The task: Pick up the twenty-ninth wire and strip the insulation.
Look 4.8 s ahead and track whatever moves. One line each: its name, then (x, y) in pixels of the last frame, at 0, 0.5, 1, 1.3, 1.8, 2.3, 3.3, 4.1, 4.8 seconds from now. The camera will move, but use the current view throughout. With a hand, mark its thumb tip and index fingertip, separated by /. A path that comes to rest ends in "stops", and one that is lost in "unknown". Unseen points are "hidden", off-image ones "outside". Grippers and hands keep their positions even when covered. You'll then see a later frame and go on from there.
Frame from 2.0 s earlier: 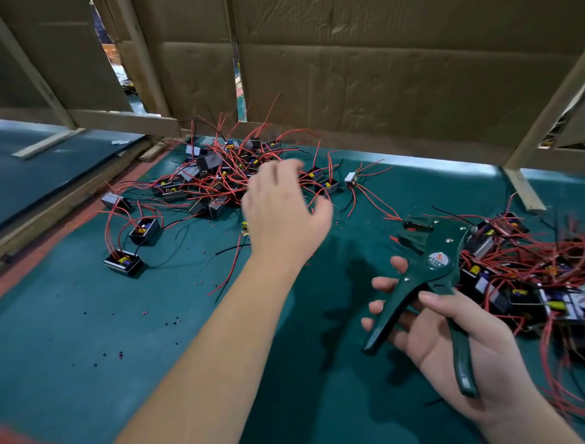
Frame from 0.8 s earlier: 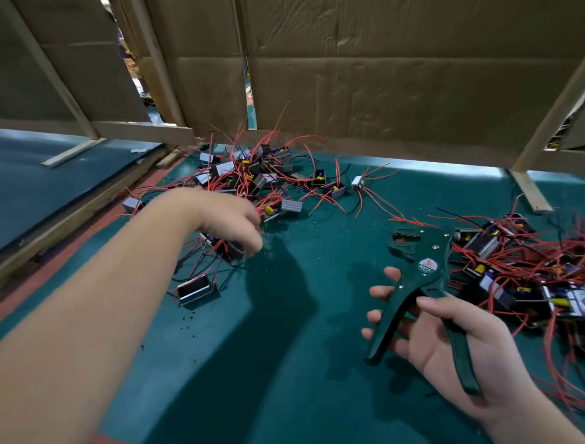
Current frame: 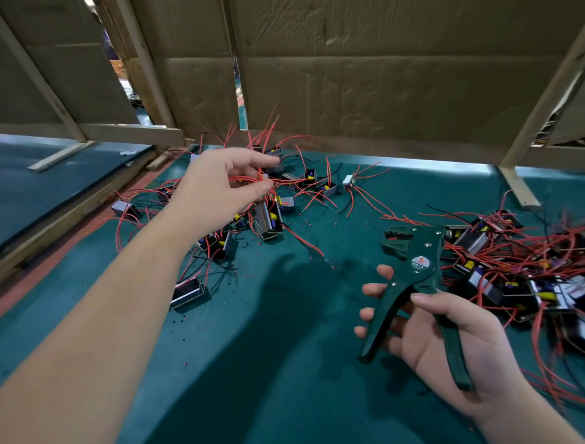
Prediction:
green wire stripper: (416, 278) (415, 279) (414, 279) (413, 281) (413, 281) (420, 277) (414, 278) (428, 265) (402, 280)
black module with red wires: (267, 215) (239, 189) (226, 196) (219, 201) (221, 169) (301, 216) (354, 336) (329, 310) (311, 292)
left hand: (272, 183)/(281, 160) (242, 170)/(238, 166) (214, 135)/(215, 141) (222, 148)/(215, 168) (220, 142)/(241, 133) (315, 219)/(313, 199) (383, 270)/(379, 286) (371, 265)/(363, 261) (322, 224)/(321, 236)
right hand: (430, 322)/(367, 270) (419, 312)/(367, 268) (432, 321)/(366, 272) (422, 311)/(364, 270) (436, 319)/(364, 270) (436, 300)/(375, 264) (411, 288)/(356, 274) (435, 297)/(387, 255) (422, 306)/(353, 277)

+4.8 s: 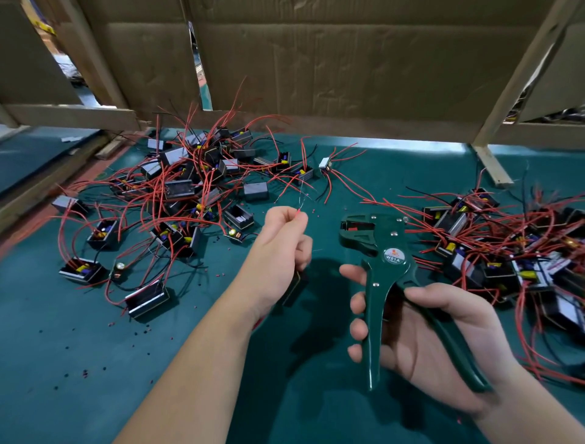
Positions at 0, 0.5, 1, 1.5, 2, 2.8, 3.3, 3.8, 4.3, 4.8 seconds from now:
green wire stripper: (391, 272) (393, 272) (389, 279) (389, 281) (394, 281) (389, 276) (391, 281) (398, 283) (430, 261) (417, 263)
black module with red wires: (291, 288) hidden hidden hidden hidden hidden hidden (302, 249) (333, 254) (365, 258)
left hand: (299, 213)/(299, 226) (329, 230)/(338, 230) (324, 226)/(329, 224) (320, 228)/(326, 223) (318, 208)/(334, 195) (328, 222)/(333, 223) (331, 226)/(340, 224) (340, 241)/(344, 212) (305, 242)/(303, 232) (348, 260)/(365, 244)
right hand: (416, 302)/(336, 270) (409, 297)/(336, 268) (386, 317)/(337, 284) (385, 320)/(339, 291) (383, 298)/(359, 304) (403, 296)/(340, 286) (393, 300)/(344, 294) (390, 282)/(359, 304) (418, 274)/(387, 259) (420, 284)/(360, 242)

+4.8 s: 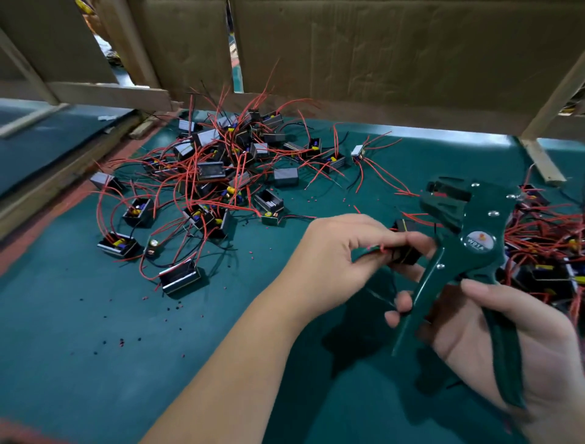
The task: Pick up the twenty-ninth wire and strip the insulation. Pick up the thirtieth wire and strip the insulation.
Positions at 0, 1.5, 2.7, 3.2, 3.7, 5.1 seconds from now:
green wire stripper: (471, 258) (482, 250) (479, 251) hidden hidden (446, 275)
black module with red wires: hidden (282, 199) (366, 275) hidden hidden hidden
left hand: (385, 252)/(405, 236) (280, 176)/(239, 141) (357, 253)/(382, 188) unknown
right hand: (477, 281)/(404, 233) (480, 254)/(428, 228) (487, 277)/(419, 237) unknown

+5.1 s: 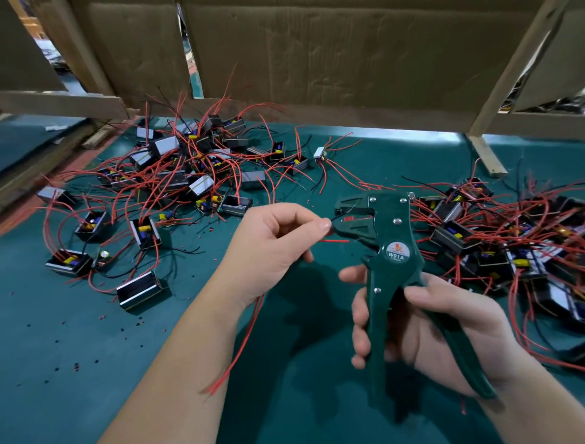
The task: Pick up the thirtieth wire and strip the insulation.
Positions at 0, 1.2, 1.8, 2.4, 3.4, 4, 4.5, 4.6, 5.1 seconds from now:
green wire stripper: (394, 269) (391, 277) (386, 267) (390, 277) (396, 263) (376, 269) (447, 236) (440, 239) (432, 245)
black module with red wires: hidden hidden (276, 227) (281, 228) hidden (336, 241) (399, 230) (411, 228) (474, 217)
black module with red wires: (144, 233) (144, 233) (144, 233) (144, 233) (144, 233) (144, 233) (144, 233) (156, 215) (195, 187)
left hand: (329, 223)/(326, 235) (328, 236)/(324, 250) (314, 214)/(317, 216) (324, 217)/(327, 220) (331, 246)/(334, 211) (290, 190)/(328, 178) (203, 232)/(187, 203) (192, 238)/(174, 198) (216, 180)/(191, 152)
right hand: (380, 281)/(332, 278) (378, 282)/(358, 302) (397, 298)/(340, 282) (378, 308)/(339, 295) (405, 285)/(355, 270) (364, 321)/(331, 270) (417, 261)/(410, 225) (411, 266)/(402, 222) (414, 276)/(393, 219)

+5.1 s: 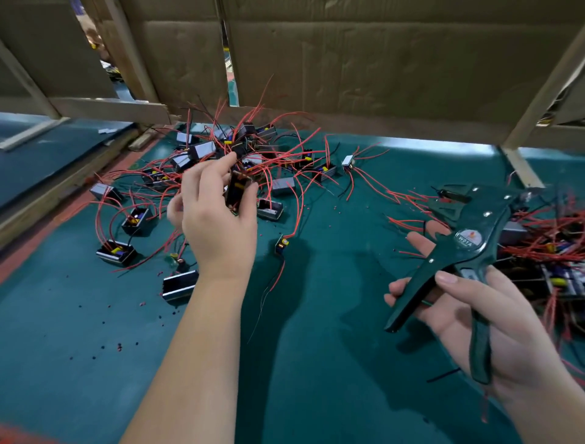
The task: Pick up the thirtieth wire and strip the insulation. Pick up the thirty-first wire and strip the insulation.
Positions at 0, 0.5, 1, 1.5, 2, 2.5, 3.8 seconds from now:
green wire stripper: (462, 255) (453, 258) (451, 260) (446, 261) (440, 264) (469, 253) (425, 277)
black module with red wires: (237, 189) (252, 183) (220, 190) (333, 213) (354, 239) (343, 243) (322, 230)
left hand: (251, 184)/(231, 158) (243, 178)/(225, 160) (231, 161)/(215, 182) (339, 209)/(321, 204) (379, 241)/(384, 232) (357, 218)/(371, 218) (362, 225)/(370, 221)
right hand: (442, 285)/(422, 228) (435, 286)/(411, 232) (434, 288)/(410, 232) unknown

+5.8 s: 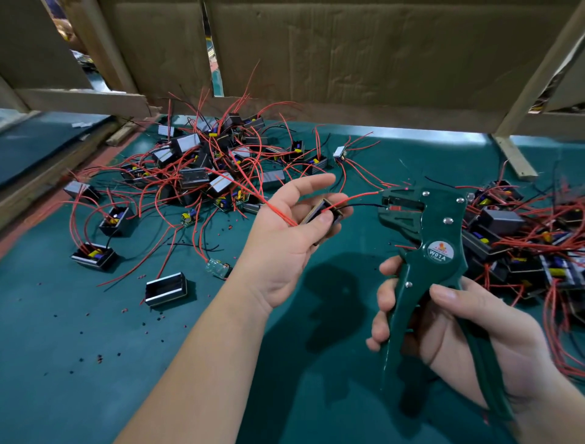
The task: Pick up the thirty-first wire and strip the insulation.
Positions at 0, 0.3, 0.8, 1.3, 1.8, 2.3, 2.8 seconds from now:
green wire stripper: (433, 268) (431, 270) (428, 279) (443, 282) (440, 285) (430, 281) (451, 260)
black module with red wires: (321, 218) (314, 219) (311, 216) (328, 218) (325, 221) (322, 217) (305, 218)
left hand: (329, 219)/(338, 184) (357, 212)/(361, 205) (343, 199)/(350, 196) (359, 204)/(366, 202) (365, 214)/(369, 202) (358, 214)/(362, 197) (346, 216)/(340, 203)
right hand: (411, 338)/(441, 382) (426, 296)/(411, 290) (422, 308)/(369, 283) (423, 293)/(383, 286) (422, 296)/(383, 292) (431, 288)/(385, 300) (462, 264)/(403, 256)

